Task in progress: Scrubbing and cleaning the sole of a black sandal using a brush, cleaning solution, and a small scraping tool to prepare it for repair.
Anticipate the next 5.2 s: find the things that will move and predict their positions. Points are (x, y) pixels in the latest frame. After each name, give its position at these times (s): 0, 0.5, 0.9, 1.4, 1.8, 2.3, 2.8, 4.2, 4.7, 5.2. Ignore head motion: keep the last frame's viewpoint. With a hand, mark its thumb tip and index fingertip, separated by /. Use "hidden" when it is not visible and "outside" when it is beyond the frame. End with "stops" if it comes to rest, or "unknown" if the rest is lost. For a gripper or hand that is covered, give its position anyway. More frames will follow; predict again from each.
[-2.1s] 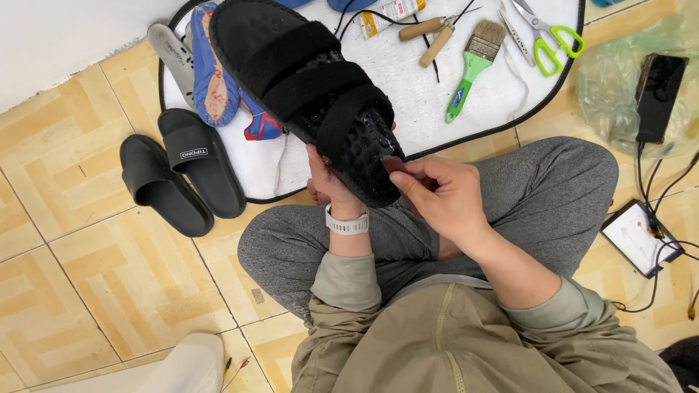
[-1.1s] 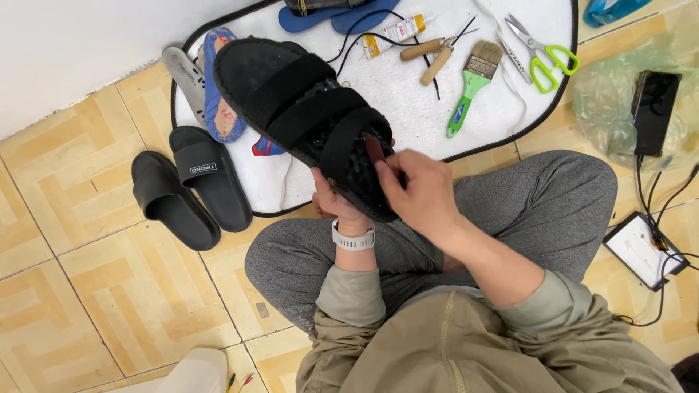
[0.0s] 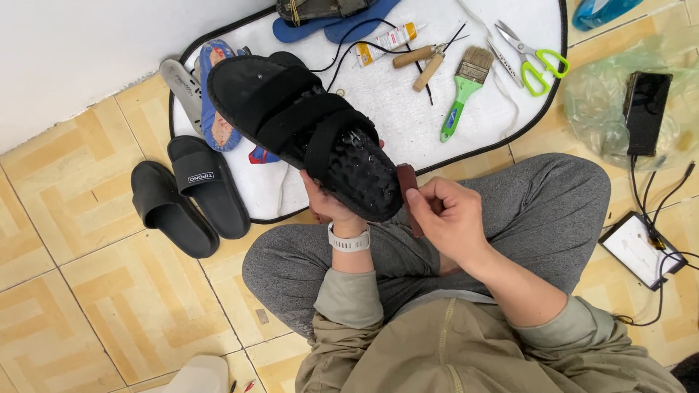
black three-strap sandal: (306, 131) (309, 126) (306, 126) (311, 129) (315, 131) (323, 129) (329, 128) (336, 127) (357, 127) (354, 126)
small reddish-brown scraping strip: (408, 186) (373, 147) (375, 147) (385, 173) (384, 166) (389, 152) (391, 147) (392, 165) (404, 142) (392, 148)
left hand: (315, 181)/(318, 157) (321, 192)/(326, 175) (314, 185)/(315, 163) (322, 181)/(330, 162) (325, 180)/(326, 168) (332, 181)/(313, 156) (333, 181)/(316, 158) (339, 172)/(320, 141) (344, 164)/(336, 136) (346, 162)/(340, 132)
right hand: (411, 192)/(414, 206) (380, 162)/(385, 171) (381, 161)/(387, 172) (390, 178)/(393, 189) (390, 168)/(392, 181) (395, 159)/(395, 172) (396, 154)/(395, 170) (398, 169)/(401, 178) (397, 153)/(400, 160) (397, 156)/(402, 161)

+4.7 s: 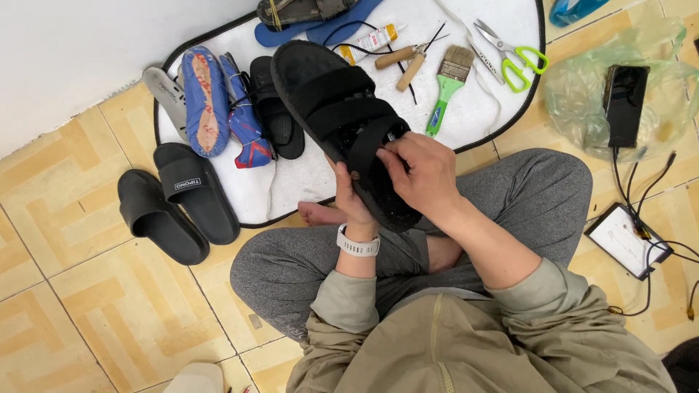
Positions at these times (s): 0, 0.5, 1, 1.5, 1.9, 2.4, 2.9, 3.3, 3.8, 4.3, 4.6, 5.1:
black three-strap sandal: (344, 129) (341, 128) (334, 130) (325, 128) (314, 132) (320, 134) (334, 130) (344, 128) (330, 131) (335, 129) (324, 135) (326, 128)
small reddish-brown scraping strip: (389, 142) (377, 148) (371, 162) (388, 195) (356, 184) (362, 187) (356, 167) (362, 164) (364, 187) (359, 165) (370, 189) (400, 170)
left hand: (333, 166)/(324, 139) (334, 163)/(327, 134) (326, 164)/(333, 135) (315, 162)/(325, 139) (309, 164)/(324, 137) (313, 160)/(326, 133) (322, 156)/(325, 132) (331, 163)/(325, 136) (327, 161)/(334, 140) (327, 161)/(337, 138) (314, 159)/(334, 129) (316, 172)/(323, 146)
right hand: (382, 152)/(386, 159) (383, 156)/(388, 161) (383, 174)/(389, 177) (396, 202)/(401, 210) (364, 188)/(370, 196) (367, 193)/(375, 200) (363, 176)/(372, 184) (368, 175)/(375, 185) (372, 190)/(378, 198) (369, 172)/(377, 175) (382, 193)/(389, 195) (405, 178)/(408, 173)

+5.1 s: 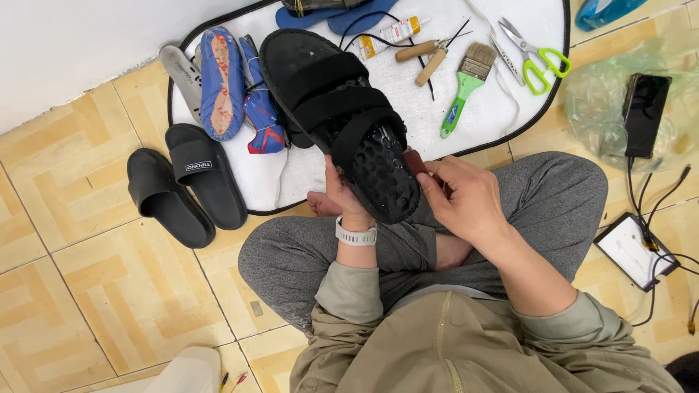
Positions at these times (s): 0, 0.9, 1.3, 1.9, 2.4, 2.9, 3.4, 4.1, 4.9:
black three-strap sandal: (340, 120) (346, 124) (340, 124) (331, 126) (326, 126) (330, 120) (331, 118) (337, 119) (328, 120)
small reddish-brown scraping strip: (416, 166) (404, 151) (408, 165) (402, 190) (395, 171) (399, 166) (399, 153) hidden hidden
left hand: (327, 164)/(335, 137) (347, 169)/(322, 140) (342, 174)/(321, 145) (325, 180)/(334, 163) (337, 187)/(323, 176) (336, 177)/(336, 169) (328, 180)/(339, 187) (331, 176)/(349, 183) (327, 187)/(327, 174)
right hand: (420, 174)/(423, 170) (408, 150)/(409, 157) (407, 167)/(414, 178) (405, 198)/(410, 194) (400, 172)/(402, 178) (403, 166)/(400, 170) (401, 156)/(402, 160) (404, 140)/(402, 153) (407, 156)/(406, 163)

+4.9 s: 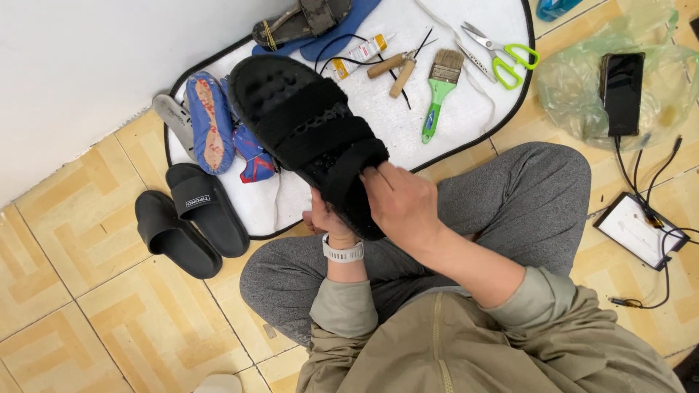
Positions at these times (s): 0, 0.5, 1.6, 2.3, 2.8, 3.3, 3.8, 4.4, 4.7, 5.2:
black three-strap sandal: (312, 140) (317, 137) (331, 135) (322, 133) (324, 135) (324, 138) (330, 135) (328, 135) (313, 134) (306, 139)
small reddish-brown scraping strip: hidden hidden hidden (371, 197) (361, 210) (362, 218) (367, 198) (371, 178) (363, 195) (386, 160)
left hand: (319, 204)/(318, 192) (317, 193)/(328, 200) (321, 185)/(324, 213) (315, 176)/(321, 152) (320, 170)/(325, 148) (324, 170)/(327, 147) (330, 170)/(324, 147) (332, 173)/(323, 149) (315, 180)/(300, 155) (309, 189)/(291, 165)
right hand: (368, 171)/(371, 178) (367, 168)/(368, 173) (367, 157)/(369, 160) (375, 200)/(375, 196) (361, 198)/(359, 205) (372, 208)/(353, 209) (366, 204)/(353, 204) (376, 175)/(374, 178) (371, 191)/(368, 189) (385, 164)/(381, 162)

